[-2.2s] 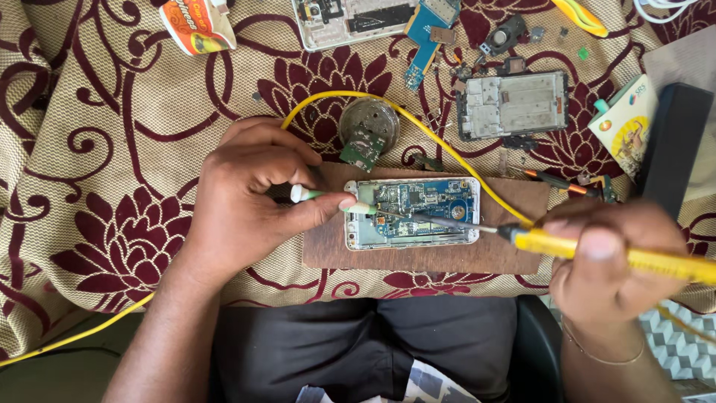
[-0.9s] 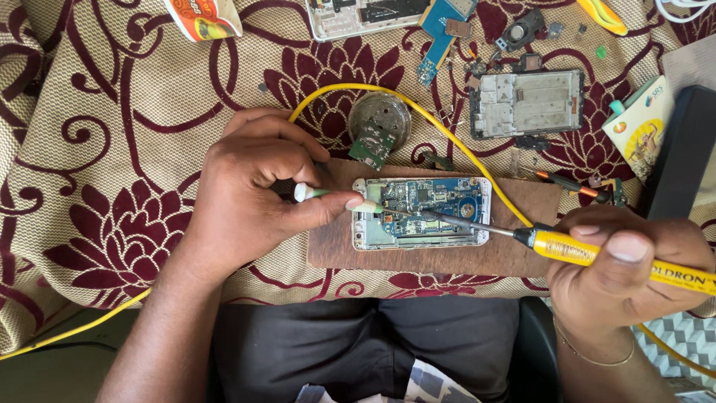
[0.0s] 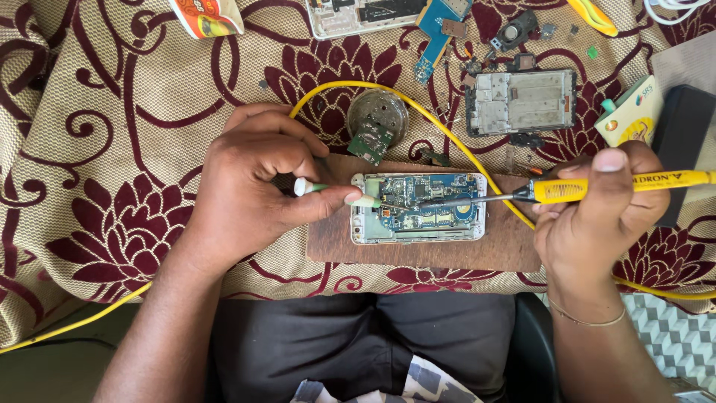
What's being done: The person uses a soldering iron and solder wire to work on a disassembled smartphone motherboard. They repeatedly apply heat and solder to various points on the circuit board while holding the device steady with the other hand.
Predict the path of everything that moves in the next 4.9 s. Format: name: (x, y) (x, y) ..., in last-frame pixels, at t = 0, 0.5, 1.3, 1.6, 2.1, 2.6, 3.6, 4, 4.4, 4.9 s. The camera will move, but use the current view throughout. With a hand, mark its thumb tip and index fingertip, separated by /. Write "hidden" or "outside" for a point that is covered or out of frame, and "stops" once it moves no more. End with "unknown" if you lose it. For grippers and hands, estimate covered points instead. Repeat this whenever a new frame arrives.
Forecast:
yellow soldering iron: (559, 191) (564, 211) (560, 238) (561, 240) (561, 241) (558, 244) stops
right hand: (615, 161)/(600, 186) (630, 190)/(611, 209) (624, 228)/(613, 230) (627, 231)/(612, 230) (626, 234)/(612, 232) (624, 237)/(603, 235) (619, 238)/(598, 233) (621, 239)/(598, 235) (628, 238)/(602, 237) (624, 247)/(603, 234)

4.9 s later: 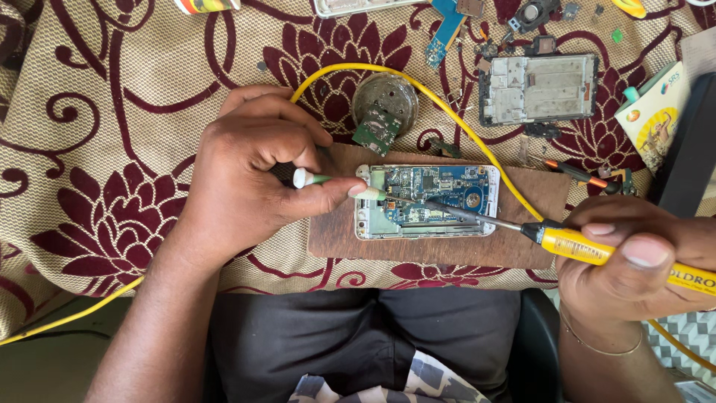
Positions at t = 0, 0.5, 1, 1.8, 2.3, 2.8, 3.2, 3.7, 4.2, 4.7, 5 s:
right hand: (646, 249)/(619, 231) (647, 250)/(622, 232) (642, 248)/(622, 232) (629, 254)/(607, 233) (642, 239)/(618, 226) (641, 232)/(620, 215) (630, 226)/(623, 223) (636, 253)/(619, 244) (661, 246)/(630, 237) (650, 249)/(618, 240) (648, 252)/(617, 240)

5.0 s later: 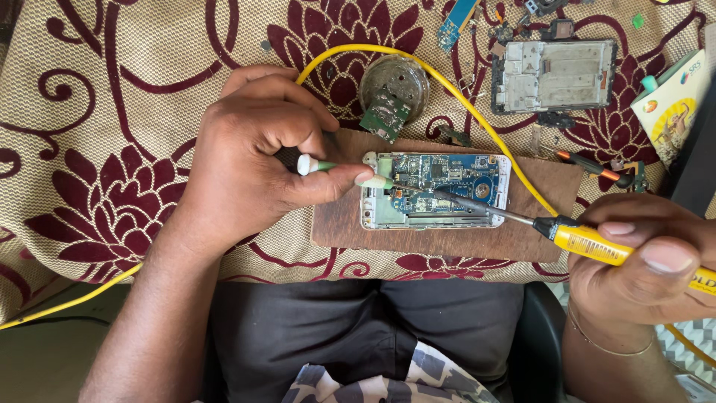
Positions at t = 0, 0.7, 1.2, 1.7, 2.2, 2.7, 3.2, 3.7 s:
yellow soldering iron: (584, 242) (585, 242) (586, 240) (603, 201) (591, 207) stops
right hand: (662, 247)/(628, 234) (667, 245)/(627, 234) (671, 241)/(631, 232) (682, 197)/(639, 196) (677, 197)/(641, 197) (672, 196)/(644, 197) (675, 192)/(649, 192) (674, 190)/(642, 195)

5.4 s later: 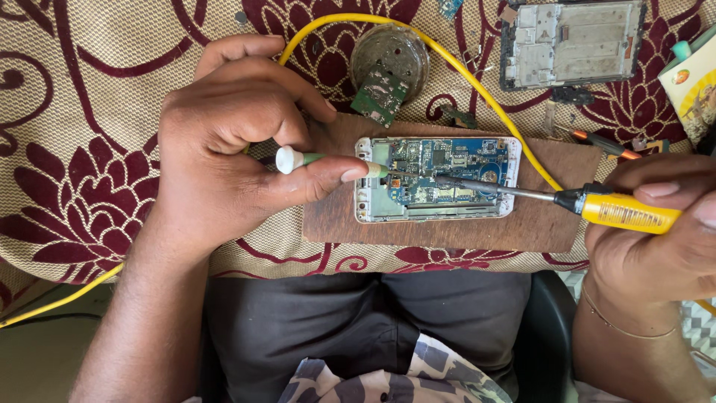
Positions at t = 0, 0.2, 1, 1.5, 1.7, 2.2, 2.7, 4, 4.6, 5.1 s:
right hand: (703, 191)/(644, 208) (701, 192)/(643, 209) (694, 195)/(645, 208) (689, 199)/(644, 211) (689, 199)/(645, 211) (686, 203)/(645, 211) (683, 197)/(645, 205) (672, 195)/(644, 199) (671, 195)/(646, 199) (665, 196)/(645, 199)

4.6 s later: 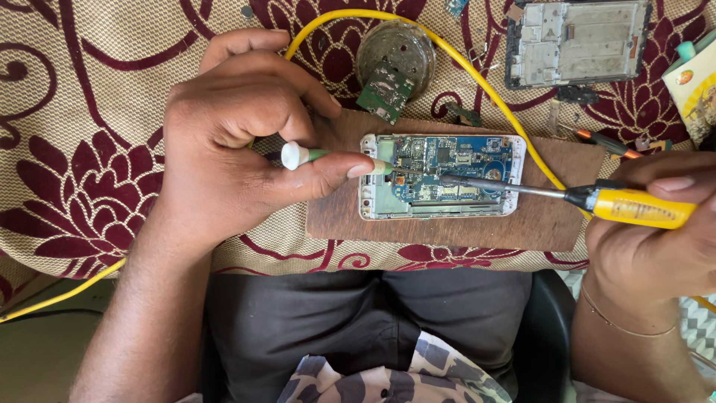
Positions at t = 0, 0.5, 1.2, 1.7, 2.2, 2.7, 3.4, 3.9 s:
yellow soldering iron: (626, 207) (622, 207) (623, 210) (624, 211) (622, 209) (624, 213) (626, 215) (621, 222)
right hand: (680, 194)/(653, 199) (673, 195)/(652, 198) (671, 198)/(654, 198) (668, 198)/(656, 197) (665, 198)/(654, 196) (661, 199)/(653, 195) (658, 202)/(654, 195) (645, 217)/(652, 209)

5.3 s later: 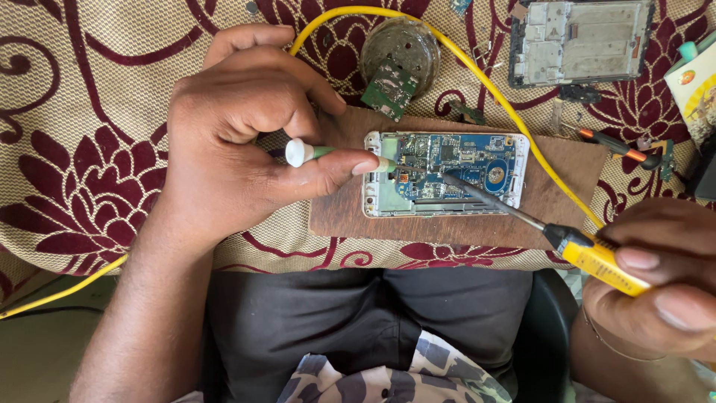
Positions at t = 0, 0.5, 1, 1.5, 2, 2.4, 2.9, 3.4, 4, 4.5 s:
yellow soldering iron: (593, 262) (600, 256) (598, 256) (603, 259) (604, 255) (601, 255) (605, 254) stops
right hand: (658, 299)/(659, 268) (675, 283)/(665, 247) (673, 297)/(661, 254) (673, 279)/(657, 243) (672, 263)/(661, 237) (673, 260)/(663, 238) (679, 259)/(668, 239) (674, 251)/(666, 236) (670, 244)/(666, 236) (666, 239)/(667, 234)

